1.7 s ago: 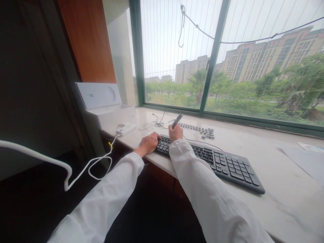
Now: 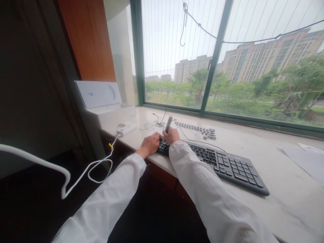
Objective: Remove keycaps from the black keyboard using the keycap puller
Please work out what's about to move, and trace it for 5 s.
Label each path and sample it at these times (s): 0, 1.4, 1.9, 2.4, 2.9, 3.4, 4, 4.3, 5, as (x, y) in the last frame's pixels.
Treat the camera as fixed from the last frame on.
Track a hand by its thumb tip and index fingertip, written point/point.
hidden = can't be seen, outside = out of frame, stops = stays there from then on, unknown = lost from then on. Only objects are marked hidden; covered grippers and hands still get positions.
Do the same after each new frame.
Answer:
gray keycap puller: (168, 126) (167, 125) (165, 126) (163, 128) (164, 127) (173, 121) (178, 119) (189, 126) (191, 124)
black keycap: hidden hidden hidden hidden hidden (161, 136) (158, 133) (157, 130) (175, 120)
right hand: (164, 130)/(166, 132) (162, 132)/(163, 133) (163, 131)/(163, 131) (161, 131)/(164, 128) (162, 128)/(166, 126) (169, 124)/(171, 125) (176, 124)/(177, 126) (186, 126)/(190, 128) (188, 125)/(192, 130)

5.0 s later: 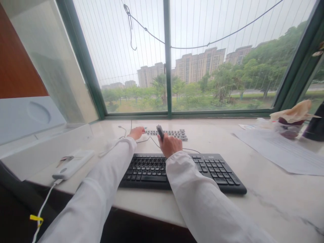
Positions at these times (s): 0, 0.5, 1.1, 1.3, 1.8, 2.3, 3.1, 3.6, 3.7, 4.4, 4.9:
gray keycap puller: (160, 133) (159, 133) (159, 134) (158, 134) (180, 125) (202, 116) (182, 143) (179, 145) (179, 145) (178, 145) (176, 144)
left hand: (145, 133)/(144, 132) (144, 133)/(145, 132) (143, 133)/(144, 130) (143, 131)/(144, 129) (128, 158)/(130, 157) (118, 169)/(121, 168) (165, 170)/(168, 164) (170, 173)/(173, 166) stops
right hand: (158, 136)/(164, 139) (158, 136)/(162, 140) (158, 137)/(163, 140) (157, 137)/(162, 140) (174, 126)/(178, 128) (187, 117)/(189, 128) (175, 148)/(180, 158) (172, 151)/(176, 158) (171, 151)/(175, 157) stops

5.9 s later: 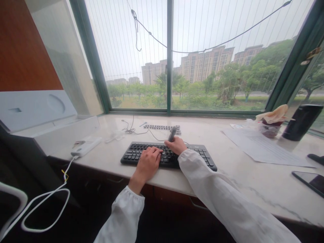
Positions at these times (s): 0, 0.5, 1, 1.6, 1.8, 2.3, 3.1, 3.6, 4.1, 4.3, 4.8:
gray keycap puller: (172, 136) (174, 136) (176, 139) (175, 137) (177, 138) (177, 140) (176, 140) (176, 140) stops
right hand: (166, 142)/(169, 146) (164, 142)/(169, 146) (167, 147)/(170, 147) (168, 147)/(166, 141) (167, 144)/(164, 138) (170, 145)/(165, 142) (168, 146)/(165, 144) (168, 145)/(165, 144) (168, 135)/(167, 138) (170, 131)/(169, 133) (171, 130)/(172, 134)

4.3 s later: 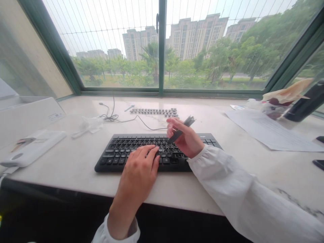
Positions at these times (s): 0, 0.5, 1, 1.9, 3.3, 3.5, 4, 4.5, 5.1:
gray keycap puller: (181, 130) (186, 130) (179, 127) (178, 127) (173, 125) (173, 125) (174, 126) (173, 126) (176, 127)
right hand: (173, 119)/(170, 122) (174, 117)/(176, 124) (171, 112)/(179, 126) (170, 114)/(178, 124) (162, 114)/(173, 124) (163, 113)/(173, 122) (164, 113)/(171, 127) (168, 110)/(172, 129) (167, 116)/(174, 130)

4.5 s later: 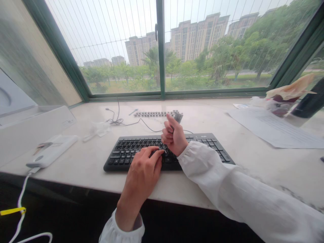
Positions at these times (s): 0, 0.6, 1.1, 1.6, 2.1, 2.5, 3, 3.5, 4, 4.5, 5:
gray keycap puller: (173, 128) (176, 129) (169, 128) (169, 128) (170, 128) (170, 128) (173, 129) (166, 127) (171, 128) (174, 128) (176, 129)
right hand: (168, 113)/(172, 130) (168, 118)/(175, 131) (159, 123)/(169, 131) (158, 123)/(167, 131) (159, 123)/(168, 131) (160, 123)/(168, 132) (164, 122)/(172, 132) (156, 124)/(166, 132) (163, 123)/(170, 132) (165, 122)/(171, 132) (168, 122)/(173, 132)

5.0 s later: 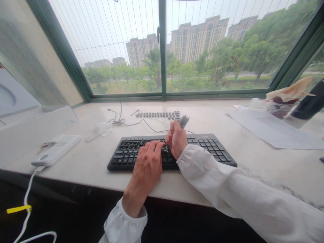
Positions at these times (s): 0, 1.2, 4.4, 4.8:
gray keycap puller: (179, 130) (178, 131) (162, 120) (173, 119)
right hand: (170, 122)/(176, 132) (169, 123)/(175, 133) (149, 111)/(158, 121) (163, 110)/(171, 120)

